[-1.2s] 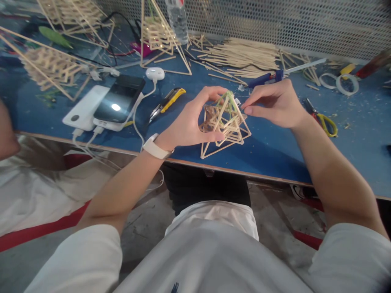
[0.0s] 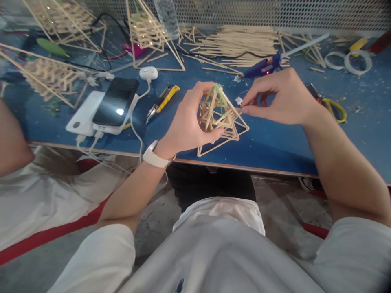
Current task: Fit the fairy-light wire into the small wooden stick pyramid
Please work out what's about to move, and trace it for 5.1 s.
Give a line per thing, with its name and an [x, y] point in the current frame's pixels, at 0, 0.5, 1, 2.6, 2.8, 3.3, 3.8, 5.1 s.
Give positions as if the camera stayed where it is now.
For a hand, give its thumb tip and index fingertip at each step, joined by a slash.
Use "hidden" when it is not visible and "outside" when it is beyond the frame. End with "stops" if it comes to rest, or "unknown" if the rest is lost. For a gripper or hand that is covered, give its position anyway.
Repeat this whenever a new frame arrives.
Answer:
fairy-light wire with white battery box: [239, 101] [239, 101] [232, 91] hidden [365, 22] [351, 38] [355, 78] [249, 133]
left hand: [224, 129]/[222, 90] [219, 128]/[221, 94] [221, 129]/[219, 96] [219, 126]/[217, 93] [220, 126]/[217, 96] [218, 126]/[215, 95] [217, 128]/[216, 94] [213, 130]/[219, 92]
right hand: [241, 111]/[243, 110] [245, 102]/[242, 101] [227, 102]/[231, 96] unknown

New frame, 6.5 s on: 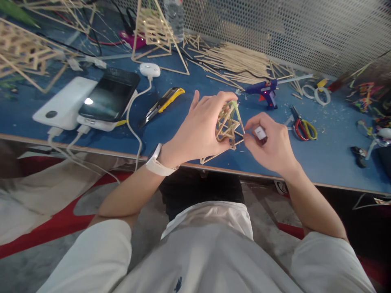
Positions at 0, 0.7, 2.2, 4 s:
fairy-light wire with white battery box: [260, 133] [246, 128] hidden [232, 58]
left hand: [225, 137]/[237, 102] [226, 136]/[239, 103] [224, 136]/[241, 103] [232, 144]/[242, 106]
right hand: [248, 136]/[245, 133] [242, 133]/[240, 125] [229, 121]/[231, 112] [230, 46]/[235, 50]

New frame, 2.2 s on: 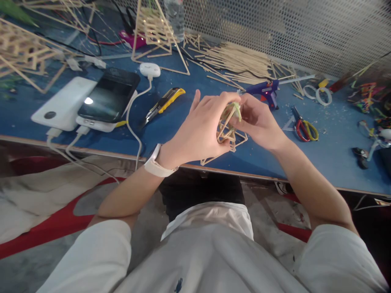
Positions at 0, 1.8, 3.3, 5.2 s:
small wooden stick pyramid: [228, 129] [230, 131] [212, 124] [218, 129]
fairy-light wire with white battery box: hidden [233, 58] [209, 80] [271, 36]
left hand: [225, 137]/[242, 104] [233, 145]/[243, 107] [207, 73]/[206, 78] [218, 110]/[230, 104]
right hand: [230, 122]/[232, 113] [232, 46]/[236, 50] [209, 64]/[209, 61] [268, 26]/[255, 46]

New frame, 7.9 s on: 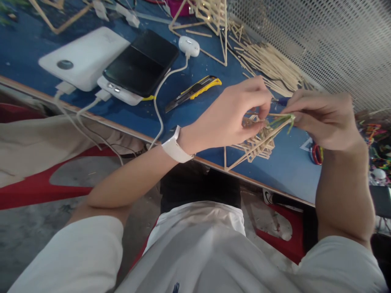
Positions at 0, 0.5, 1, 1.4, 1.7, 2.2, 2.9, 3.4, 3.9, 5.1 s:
fairy-light wire with white battery box: hidden hidden hidden hidden hidden hidden [270, 126] [268, 126] [262, 129] [245, 153]
left hand: [266, 123]/[262, 122] [263, 125]/[258, 130] [267, 124]/[270, 130] [270, 128]/[252, 136] [265, 121]/[266, 127] [260, 119]/[259, 126] [254, 121]/[252, 130] [251, 133]/[248, 139] [245, 140]/[248, 140] [246, 153]/[251, 156]
right hand: [287, 119]/[279, 114] [293, 114]/[274, 115] [294, 109]/[276, 120] [291, 113]/[275, 125] [293, 113]/[274, 123] [294, 117]/[274, 115] [275, 130]/[272, 113] [287, 127]/[276, 116] [265, 154]/[294, 112] [262, 179]/[262, 170]

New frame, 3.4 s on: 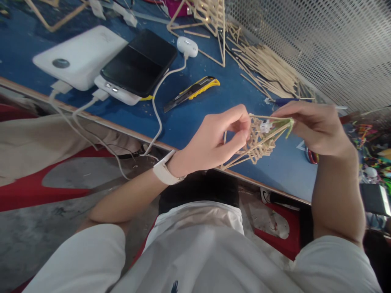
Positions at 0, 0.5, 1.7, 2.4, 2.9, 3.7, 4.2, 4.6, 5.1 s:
small wooden stick pyramid: [258, 140] [253, 137] [254, 135] [263, 140] [265, 143] [267, 146] [269, 148] stops
fairy-light wire with white battery box: [265, 126] [260, 129] [244, 153] [254, 157] [262, 160] [256, 143] [263, 142] [266, 146] [264, 146]
left hand: [249, 132]/[246, 138] [244, 140]/[246, 140] [244, 152]/[249, 156] [248, 152]/[256, 155] [249, 142]/[256, 141] [251, 148]/[256, 138] [263, 148]/[262, 138] [269, 150]/[266, 144] [269, 151]/[267, 146]
right hand: [284, 127]/[273, 116] [262, 154]/[290, 112] [259, 178]/[260, 169] [265, 162]/[266, 162] [255, 163]/[267, 164] [259, 158]/[274, 155] [266, 159]/[275, 148] [267, 157]/[278, 147] [266, 154]/[270, 149]

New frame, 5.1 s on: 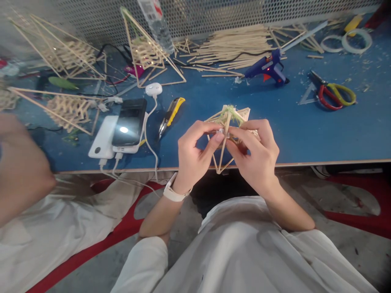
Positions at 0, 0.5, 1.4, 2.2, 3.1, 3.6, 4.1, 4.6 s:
fairy-light wire with white battery box: [221, 133] [225, 135] [245, 157] [264, 154] [271, 153] [272, 136] hidden hidden
left hand: [224, 135]/[224, 130] [231, 144]/[220, 125] [227, 142]/[224, 130] [229, 143]/[224, 129] [226, 142]/[223, 131] [228, 142]/[218, 131] [275, 144]/[281, 139] [277, 141]/[274, 143]
right hand: [231, 137]/[227, 131] [231, 141]/[232, 136] [245, 162]/[241, 155] [259, 160]/[262, 150] [268, 153]/[269, 148] [268, 142]/[272, 130] [270, 144]/[280, 131] [271, 147]/[285, 134]

